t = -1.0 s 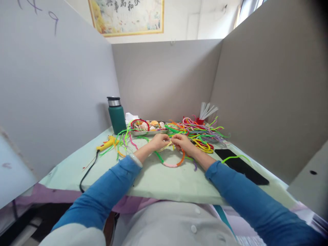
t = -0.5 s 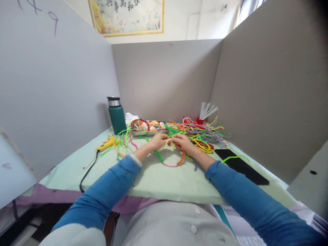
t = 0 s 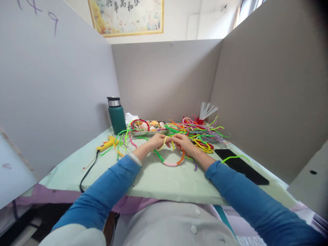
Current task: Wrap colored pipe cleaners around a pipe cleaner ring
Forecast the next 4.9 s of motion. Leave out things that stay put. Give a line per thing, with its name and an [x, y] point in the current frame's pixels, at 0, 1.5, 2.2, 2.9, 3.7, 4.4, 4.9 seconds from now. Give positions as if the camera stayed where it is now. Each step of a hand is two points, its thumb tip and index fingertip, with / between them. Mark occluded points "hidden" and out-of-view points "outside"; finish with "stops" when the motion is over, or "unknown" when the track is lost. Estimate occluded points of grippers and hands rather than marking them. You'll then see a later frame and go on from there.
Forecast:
pale yellow pipe cleaner: [163, 143] [154, 134] [156, 130] [160, 133] [165, 143] [163, 149] [163, 150]
left hand: [174, 138]/[170, 145] [169, 141]/[167, 144] [169, 139]/[169, 141] [168, 140]/[171, 139] [171, 140]/[170, 143] [173, 140]/[166, 145] [170, 144]/[170, 145]

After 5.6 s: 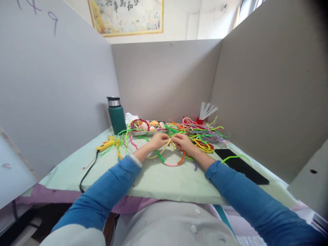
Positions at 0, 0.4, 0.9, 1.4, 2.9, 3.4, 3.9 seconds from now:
pale yellow pipe cleaner: [163, 149] [163, 146] [156, 133] [158, 133] [158, 131] stops
left hand: [172, 140]/[170, 144] [173, 138]/[170, 145] [166, 128]/[171, 144] [172, 140]/[170, 144] [169, 139]/[169, 140] [168, 138]/[171, 138] [170, 139]/[171, 138]

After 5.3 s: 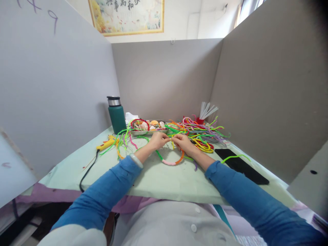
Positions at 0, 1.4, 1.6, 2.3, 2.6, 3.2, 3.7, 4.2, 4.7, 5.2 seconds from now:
pale yellow pipe cleaner: [167, 139] [169, 141] [169, 142] [169, 142] [169, 142] [168, 144] [168, 145] stops

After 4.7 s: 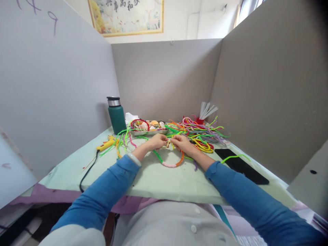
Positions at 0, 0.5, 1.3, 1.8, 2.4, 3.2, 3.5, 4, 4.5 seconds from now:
pale yellow pipe cleaner: [167, 145] [167, 146] [163, 145] [159, 136] stops
left hand: [167, 145]/[169, 145] [168, 144]/[169, 143] [173, 140]/[168, 146] [170, 132]/[169, 146] [172, 141]/[168, 146] stops

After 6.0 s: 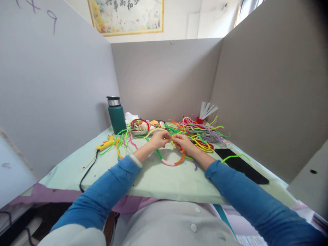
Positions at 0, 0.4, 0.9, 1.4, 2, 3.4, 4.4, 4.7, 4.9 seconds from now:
pale yellow pipe cleaner: [158, 130] [160, 128] [161, 129] [169, 138] [163, 147] [161, 150] [158, 152] stops
left hand: [171, 141]/[171, 139] [168, 138]/[171, 137] [169, 137]/[173, 137] [168, 138]/[171, 139] [169, 139]/[170, 138] [169, 140]/[169, 140] [171, 141]/[168, 145] stops

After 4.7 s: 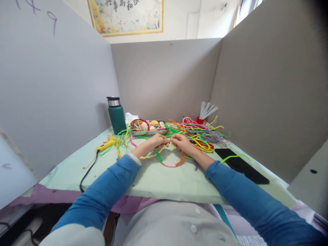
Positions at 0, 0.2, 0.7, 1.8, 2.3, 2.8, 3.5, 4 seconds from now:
pale yellow pipe cleaner: [158, 152] [158, 152] [160, 151] [163, 142] [162, 135] stops
left hand: [171, 141]/[168, 146] [170, 141]/[169, 146] [169, 146]/[171, 146] [173, 136]/[172, 145] [167, 129]/[171, 142] [172, 139]/[171, 143] [170, 142]/[169, 146] [168, 144]/[168, 148]
right hand: [171, 140]/[172, 142] [171, 139]/[171, 142] [172, 139]/[171, 141] [172, 139]/[173, 141] [172, 139]/[172, 141] [171, 139]/[172, 142] [177, 132]/[176, 137] [177, 131]/[178, 135]

